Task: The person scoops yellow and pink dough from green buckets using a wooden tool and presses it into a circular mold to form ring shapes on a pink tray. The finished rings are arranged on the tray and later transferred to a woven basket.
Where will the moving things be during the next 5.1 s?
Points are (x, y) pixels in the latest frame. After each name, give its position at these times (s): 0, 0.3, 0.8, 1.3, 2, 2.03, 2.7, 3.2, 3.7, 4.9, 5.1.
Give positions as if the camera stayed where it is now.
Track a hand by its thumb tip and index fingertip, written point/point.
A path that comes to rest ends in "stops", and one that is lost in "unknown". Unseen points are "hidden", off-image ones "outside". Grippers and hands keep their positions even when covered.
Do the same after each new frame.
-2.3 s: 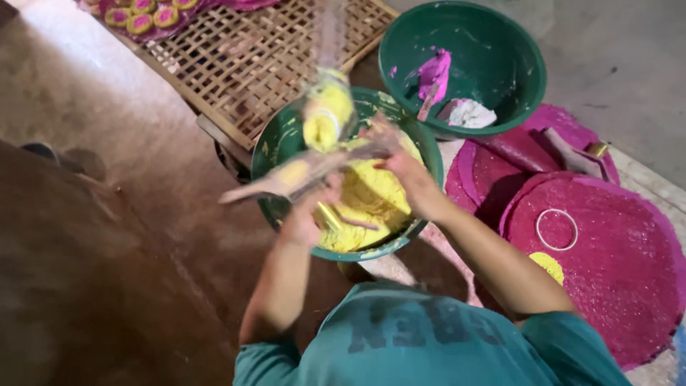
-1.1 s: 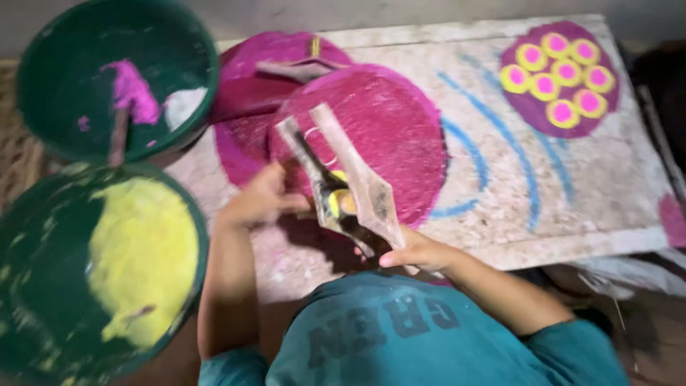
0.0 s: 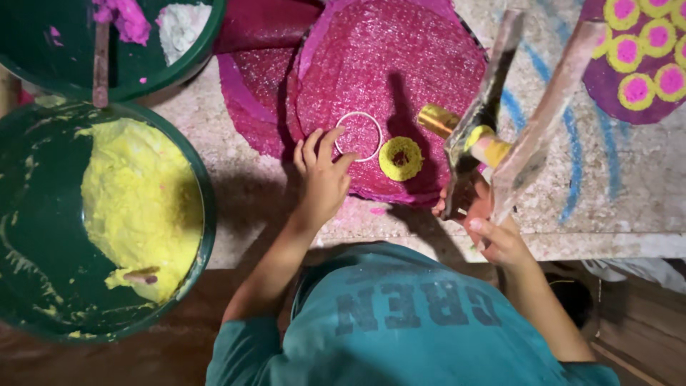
wooden dough press with brass barrel: (482, 145) (388, 182) (374, 125) (376, 114) (412, 124) (424, 123) (497, 99) (379, 98) (345, 82) (521, 84) (539, 107)
thin white ring mold: (358, 136) (354, 147) (354, 147) (354, 147) (354, 147) (354, 147) (337, 96) (331, 101) (331, 101) (338, 94) (353, 69)
left hand: (347, 170)/(357, 149) (284, 99)/(347, 71) (258, 66)/(277, 53) (273, 58)/(294, 53) (336, 91)/(348, 66) (353, 101)/(354, 69) (346, 127)/(330, 56) (240, 12)/(304, 1) (231, 21)/(259, 32) (361, 113)/(323, 57) (372, 95)/(338, 29)
right hand: (483, 220)/(463, 170) (464, 193)/(415, 210) (431, 124)/(426, 164) (419, 123)/(436, 155) (466, 136)/(455, 165) (480, 134)/(462, 164) (565, 135)/(500, 137) (436, 97)/(423, 140) (381, 81)/(401, 113) (561, 127)/(502, 127) (579, 151)/(510, 146)

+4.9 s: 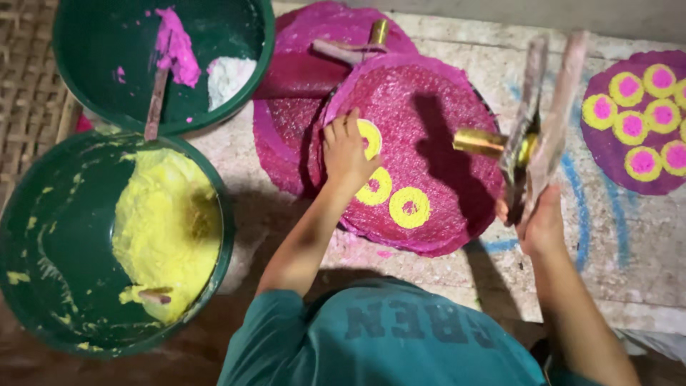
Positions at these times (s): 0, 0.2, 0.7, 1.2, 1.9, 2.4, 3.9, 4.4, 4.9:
wooden dough press with brass barrel: (525, 148) (542, 169) (431, 258) outside outside outside (48, 331) (17, 335) (13, 319)
thin white ring mold: (361, 140) (376, 120) (382, 112) stops
flat wooden spatula: (153, 295) (153, 295) (153, 295) (153, 295) (153, 295) (118, 278) (44, 349) (24, 293) (64, 310)
left hand: (380, 159)/(352, 109) (391, 144)/(367, 87) (443, 269)/(444, 231) outside/(317, 363) (8, 374)/outside (5, 352)/outside (93, 321)/(35, 320) (60, 329)/(1, 333) (60, 316)/outside
right hand: (562, 189)/(508, 184) (578, 212)/(515, 201) (478, 306)/(500, 251) outside (108, 319)/(101, 284) (135, 280)/(122, 281) (118, 338)/(118, 330) (123, 307)/(129, 303) (149, 317)/(120, 306)

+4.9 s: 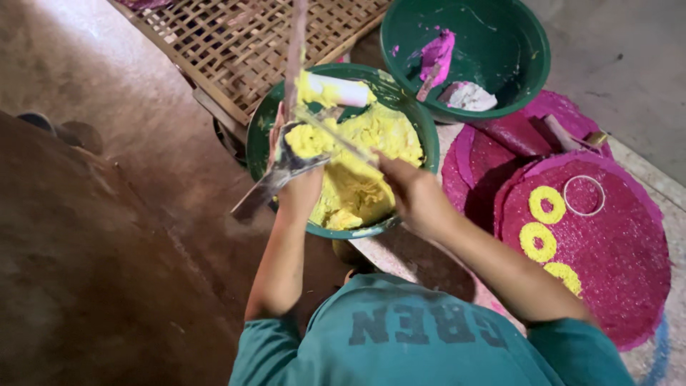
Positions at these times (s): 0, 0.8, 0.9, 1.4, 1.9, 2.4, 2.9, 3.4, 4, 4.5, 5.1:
wooden dough press with brass barrel: (305, 127) (297, 113) (299, 113) (342, 171) (336, 164) (289, 126) (364, 141) (565, 289) (616, 267) (681, 316) (569, 260)
round pink mesh tray: (585, 247) (585, 247) (585, 247) (585, 247) (585, 247) (585, 247) (585, 247) (585, 247) (585, 247) (566, 238) (641, 218)
flat wooden spatula: (345, 143) (361, 154) (359, 148) (366, 179) (354, 175) (337, 166) (350, 169) (362, 172) stops
left hand: (318, 147)/(289, 116) (319, 140)/(307, 119) (318, 142)/(311, 119) (359, 187)/(348, 148) (344, 180)/(341, 137) (301, 144)/(287, 114) (387, 194)/(386, 165) (534, 298)/(546, 275) (581, 250)/(612, 239) (506, 171)/(514, 163) (560, 163)/(590, 166)
right hand: (389, 187)/(380, 166) (387, 185)/(380, 168) (387, 178)/(382, 159) (392, 190)/(380, 173) (385, 181)/(378, 168) (366, 186)/(358, 172) (463, 155)/(454, 108) (650, 343)/(650, 328) (639, 354)/(601, 295) (637, 364)/(629, 325) (630, 321)/(555, 308)

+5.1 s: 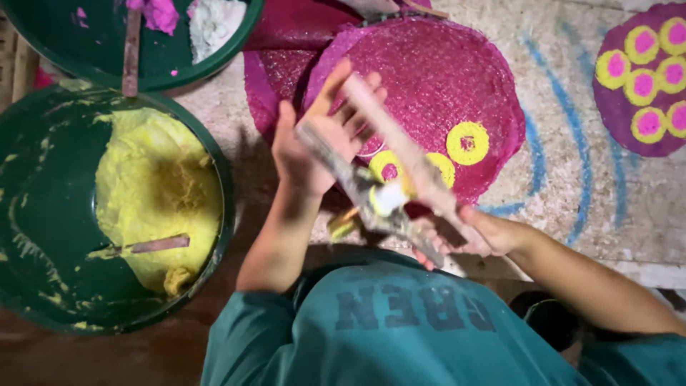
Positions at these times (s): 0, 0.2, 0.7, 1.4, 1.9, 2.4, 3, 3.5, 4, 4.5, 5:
wooden dough press with brass barrel: (391, 195) (407, 185) (392, 129) (383, 108) (400, 111) (456, 81) (539, 140) (503, 140) (396, 146) (371, 126) (360, 113)
thin white ring mold: (364, 136) (364, 136) (364, 136) (364, 136) (364, 136) (364, 141) (371, 93) (362, 134) (357, 138) stops
left hand: (304, 115)/(345, 81) (317, 107)/(362, 68) (288, 61)/(303, 44) (284, 32)/(305, 34) (310, 48)/(327, 42) (360, 169)/(366, 101) (330, 87)/(325, 57) (354, 162)/(356, 148) (276, 73)/(337, 59) (266, 68)/(291, 81) (253, 46)/(279, 65)
right hand: (473, 210)/(421, 225) (478, 190)/(445, 211) (455, 135)/(437, 165) (429, 129)/(427, 148) (442, 123)/(445, 154) (512, 123)/(461, 121) (579, 195)/(521, 162) (548, 193)/(491, 171) (446, 149)/(430, 180) (407, 128)/(419, 155) (393, 124)/(403, 135)

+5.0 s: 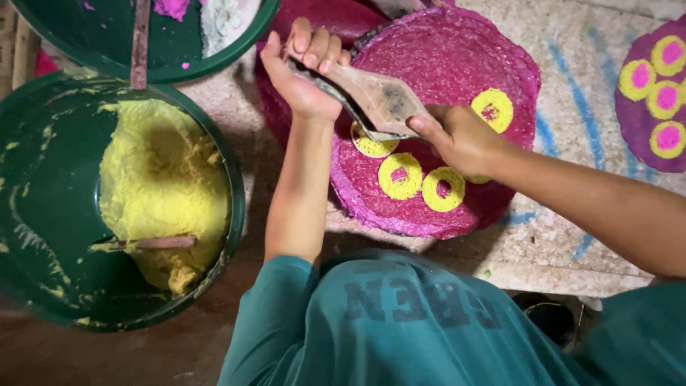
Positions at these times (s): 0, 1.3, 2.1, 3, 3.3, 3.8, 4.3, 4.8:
wooden dough press with brass barrel: (381, 107) (621, 185) (402, 370) (27, 305) outside outside outside (98, 305)
thin white ring mold: (375, 134) (437, 121) (423, 123) stops
flat wooden spatula: (153, 243) (153, 243) (153, 243) (153, 243) (116, 259) (166, 231) (194, 293) (120, 315)
left hand: (273, 34)/(299, 54) (429, 150)/(457, 80) outside/(432, 348) (92, 322)/(77, 309) outside (3, 319)/outside (4, 328)/outside (138, 298)/(78, 277)
right hand: (414, 121)/(422, 132) (650, 243)/(579, 212) outside/(469, 315) outside (88, 292)/(104, 277) (193, 236)/(143, 251) (209, 299)/(174, 301) (129, 318)/(114, 310)

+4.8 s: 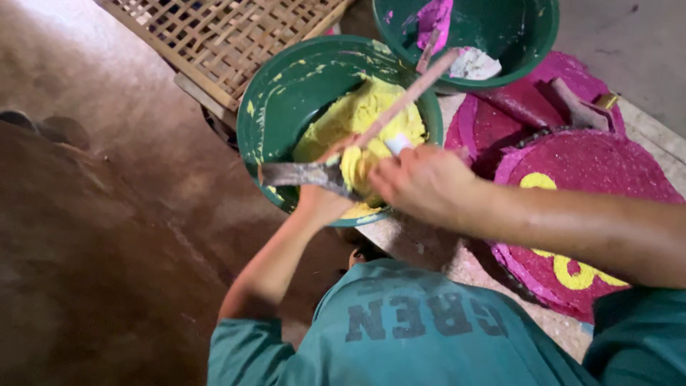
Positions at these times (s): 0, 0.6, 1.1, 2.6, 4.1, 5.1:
wooden dough press with brass barrel: (349, 163) (341, 156) (331, 150) (508, 197) (624, 221) (621, 229)
flat wooden spatula: (375, 177) (380, 163) (376, 164) (334, 163) stops
left hand: (370, 178)/(364, 136) (350, 172)/(346, 130) (333, 155)/(329, 115) (463, 234)/(474, 203) (602, 124)/(613, 136) (603, 137)/(611, 147)
right hand: (409, 178)/(403, 167) (423, 179)/(415, 168) (428, 181)/(415, 167) (646, 159)/(635, 81) (663, 270)/(614, 297) (650, 269)/(623, 298)

